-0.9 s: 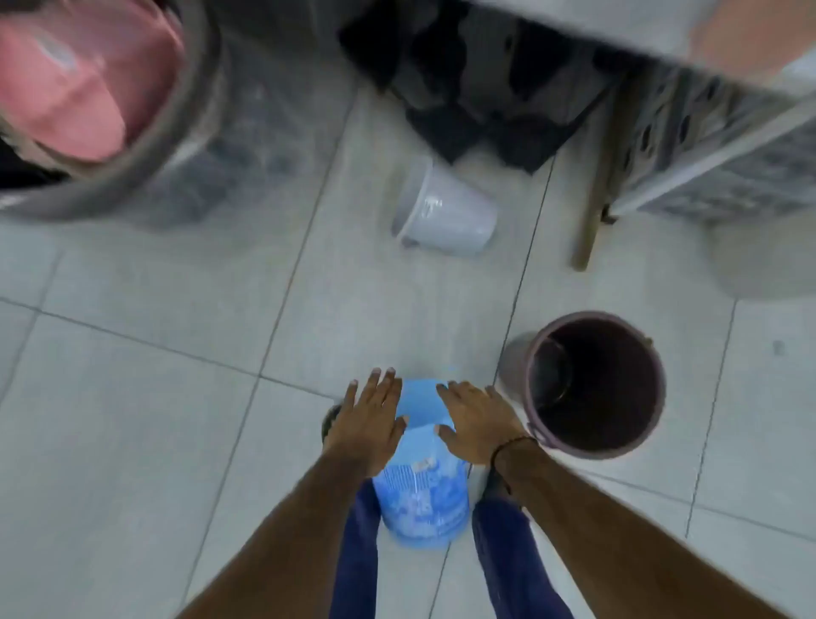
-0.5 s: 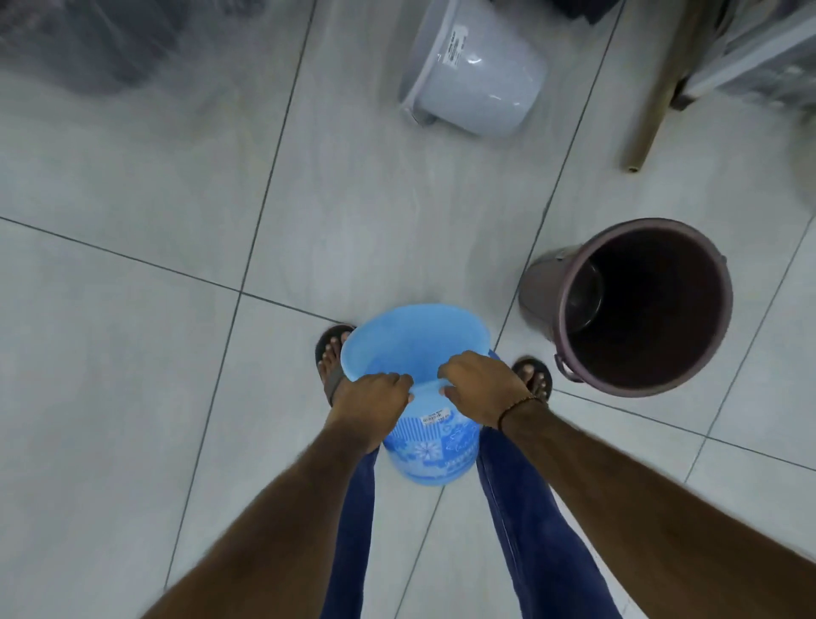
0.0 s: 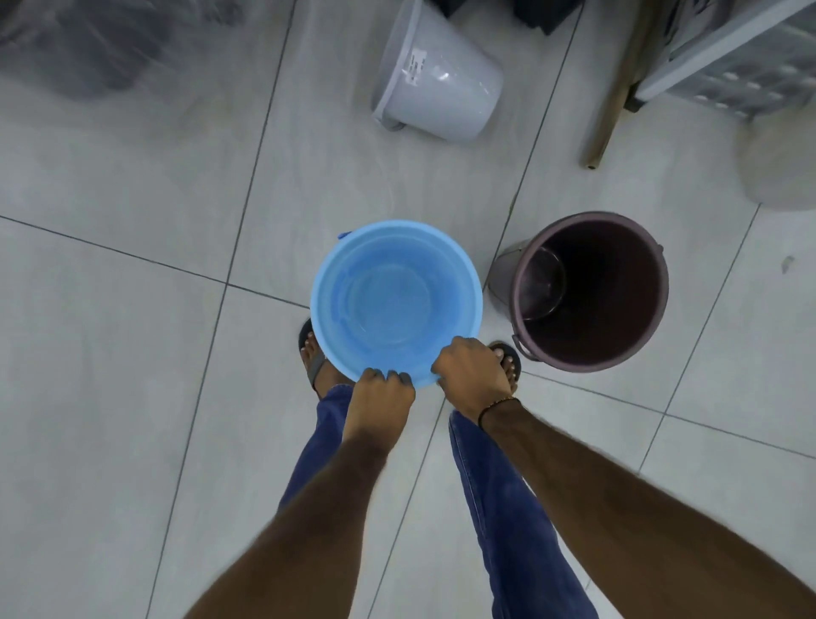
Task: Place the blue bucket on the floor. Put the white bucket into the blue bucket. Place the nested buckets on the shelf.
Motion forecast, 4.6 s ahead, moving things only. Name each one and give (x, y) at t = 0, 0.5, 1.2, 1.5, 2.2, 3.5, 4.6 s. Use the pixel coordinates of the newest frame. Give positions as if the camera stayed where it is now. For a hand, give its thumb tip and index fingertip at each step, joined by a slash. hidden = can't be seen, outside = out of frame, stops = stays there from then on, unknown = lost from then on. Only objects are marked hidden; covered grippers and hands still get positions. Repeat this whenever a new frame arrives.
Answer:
blue plastic bucket: (396, 304) (391, 336) (423, 374) (423, 374) (423, 374) (423, 374) (394, 329)
small white bucket: (437, 74) (437, 74) (437, 74) (427, 67) (387, 169) (404, 315) (401, 346)
left hand: (386, 400)/(392, 392) (415, 416)/(415, 405) (391, 77)/(373, 61) (400, 64)/(404, 69) (364, 205)/(373, 202) (363, 468)/(373, 447) (359, 334)/(337, 310)
right hand: (456, 375)/(449, 380) (476, 393)/(461, 388) (422, 52)/(397, 14) (419, 26)/(414, 33) (417, 192)/(407, 197) (510, 410)/(493, 415) (458, 376)/(472, 364)

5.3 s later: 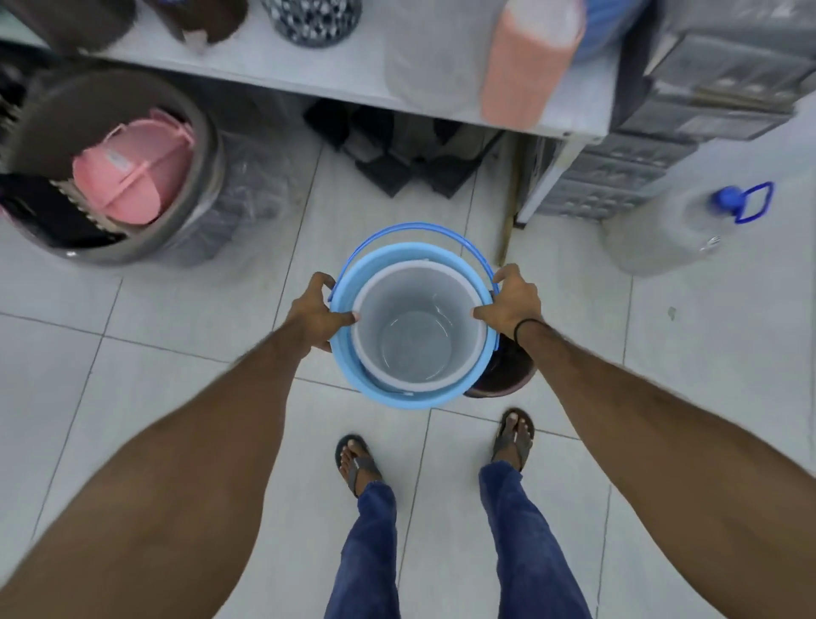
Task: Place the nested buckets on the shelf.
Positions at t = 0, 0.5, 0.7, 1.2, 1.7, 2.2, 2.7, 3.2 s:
blue plastic bucket: (413, 325) (488, 343) (479, 360) (474, 371) (468, 363) (367, 214) outside outside
small white bucket: (418, 327) (522, 327) (509, 341) (495, 350) (490, 347) (366, 181) outside outside
dark brown bucket: (505, 370) (505, 370) (505, 370) (505, 370) (472, 348) (393, 296) outside outside
left hand: (360, 315)/(337, 294) (474, 323)/(454, 308) (468, 337)/(448, 324) (467, 356)/(439, 344) (453, 352)/(424, 347) (286, 208)/(253, 217) outside outside
right hand: (476, 313)/(496, 285) (571, 313)/(578, 302) (552, 331)/(557, 322) (527, 343)/(553, 336) (523, 344)/(535, 343) (444, 173)/(455, 176) outside outside

